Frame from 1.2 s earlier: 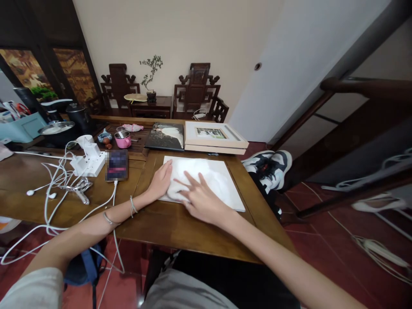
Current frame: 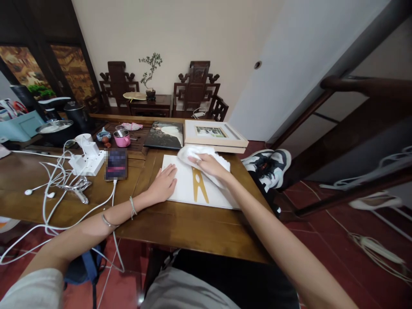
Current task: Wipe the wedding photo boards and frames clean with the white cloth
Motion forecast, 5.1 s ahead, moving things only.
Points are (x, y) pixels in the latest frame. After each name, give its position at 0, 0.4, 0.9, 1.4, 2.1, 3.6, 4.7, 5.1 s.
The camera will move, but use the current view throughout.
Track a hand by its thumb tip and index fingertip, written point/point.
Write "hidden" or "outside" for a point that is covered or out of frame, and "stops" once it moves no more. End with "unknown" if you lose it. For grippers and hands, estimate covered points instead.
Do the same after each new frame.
white cloth: (203, 160) (194, 159) (230, 189) (218, 161) (223, 166) (207, 177) (195, 171) (203, 174)
left hand: (175, 179)/(178, 170) (176, 179)/(179, 170) (176, 179)/(179, 169) (175, 180)/(178, 170) (175, 179)/(177, 170) (175, 178)/(178, 170) (168, 163)/(169, 155) (176, 175)/(176, 165)
right hand: (189, 157)/(186, 159) (184, 157)/(180, 159) (227, 207)/(223, 208) (212, 164)/(209, 164) (221, 172)/(216, 172) (199, 188)/(195, 184) (176, 186)/(174, 183) (201, 183)/(198, 190)

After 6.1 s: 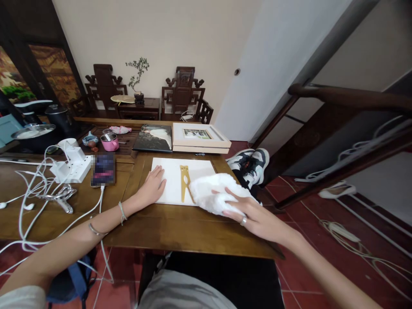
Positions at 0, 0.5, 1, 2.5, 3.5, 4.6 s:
white cloth: (221, 193) (206, 160) (219, 192) (201, 202) (196, 185) (195, 164)
right hand: (222, 209)/(219, 212) (202, 162)/(200, 167) (224, 205)/(219, 202) (196, 228)/(185, 229) (186, 206)/(184, 205) (178, 173)/(176, 170)

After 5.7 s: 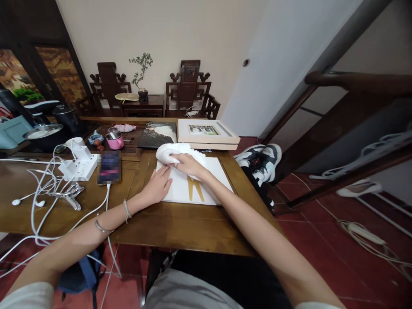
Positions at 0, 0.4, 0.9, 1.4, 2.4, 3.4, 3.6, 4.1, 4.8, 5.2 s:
white cloth: (180, 157) (216, 166) (221, 166) (229, 196) (228, 187) (209, 164) (203, 166) (204, 175) (203, 193) (192, 164)
left hand: (172, 179)/(174, 169) (172, 180)/(174, 171) (171, 179)/(174, 170) (171, 179)/(174, 170) (171, 180)/(174, 170) (171, 180)/(173, 170) (171, 179)/(173, 170) (170, 178)/(173, 170) (168, 180)/(173, 170) (164, 168)/(166, 162)
right hand: (173, 164)/(167, 163) (217, 183)/(206, 179) (219, 176)/(214, 176) (248, 221)/(222, 215) (218, 208)/(213, 209) (192, 172)/(190, 172) (185, 176)/(183, 176) (194, 190)/(191, 192) (191, 216)/(191, 218) (173, 176)/(173, 176)

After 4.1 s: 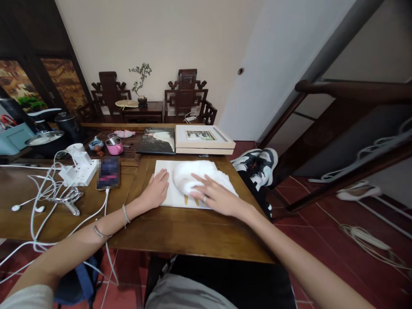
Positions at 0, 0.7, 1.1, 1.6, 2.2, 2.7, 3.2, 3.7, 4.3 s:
white cloth: (201, 179) (200, 197) (189, 168) (196, 173) (189, 162) (224, 193) (214, 172) (216, 175) (223, 198)
left hand: (168, 183)/(171, 175) (166, 184)/(171, 175) (162, 173)/(164, 167) (167, 181)/(170, 174) stops
right hand: (190, 194)/(189, 196) (188, 220)/(188, 222) (171, 181)/(171, 181) (191, 183)/(188, 187) (179, 162)/(178, 170) (218, 210)/(214, 212) (202, 184)/(199, 183) (203, 187)/(200, 185) (220, 231)/(221, 228)

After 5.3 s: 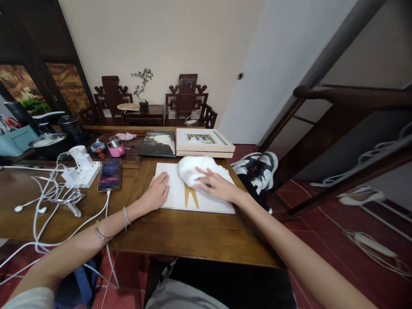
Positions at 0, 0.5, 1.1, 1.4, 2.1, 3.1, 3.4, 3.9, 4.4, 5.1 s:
white cloth: (202, 173) (206, 200) (197, 174) (202, 201) (198, 193) (197, 184) (187, 166) (209, 166) (220, 189) (220, 197)
right hand: (193, 186)/(191, 188) (192, 222)/(190, 227) (180, 186)/(179, 189) (188, 223)/(188, 229) (183, 211)/(182, 217) (192, 194)/(191, 203) (175, 165)/(175, 175) (204, 169)/(200, 175) (211, 208)/(208, 206) (214, 222)/(210, 223)

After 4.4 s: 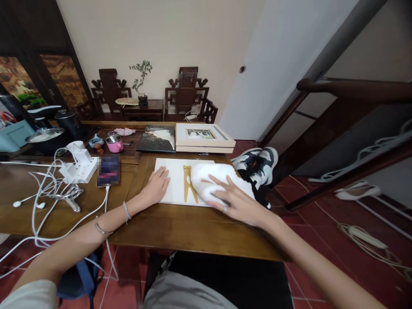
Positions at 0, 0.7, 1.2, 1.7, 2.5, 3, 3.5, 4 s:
white cloth: (219, 184) (219, 192) (206, 174) (197, 166) (202, 169) (202, 196) (188, 166) (195, 175)
left hand: (169, 179)/(171, 173) (169, 179)/(171, 173) (169, 180)/(170, 173) (167, 180)/(170, 172) (166, 180)/(170, 173) (166, 180)/(170, 172) (161, 169)/(162, 160) (164, 174)/(165, 166)
right hand: (209, 203)/(207, 201) (212, 216)/(208, 218) (190, 191)/(187, 192) (182, 177)/(180, 179) (191, 182)/(184, 176) (193, 218)/(182, 215) (174, 180)/(171, 174) (196, 189)/(188, 191)

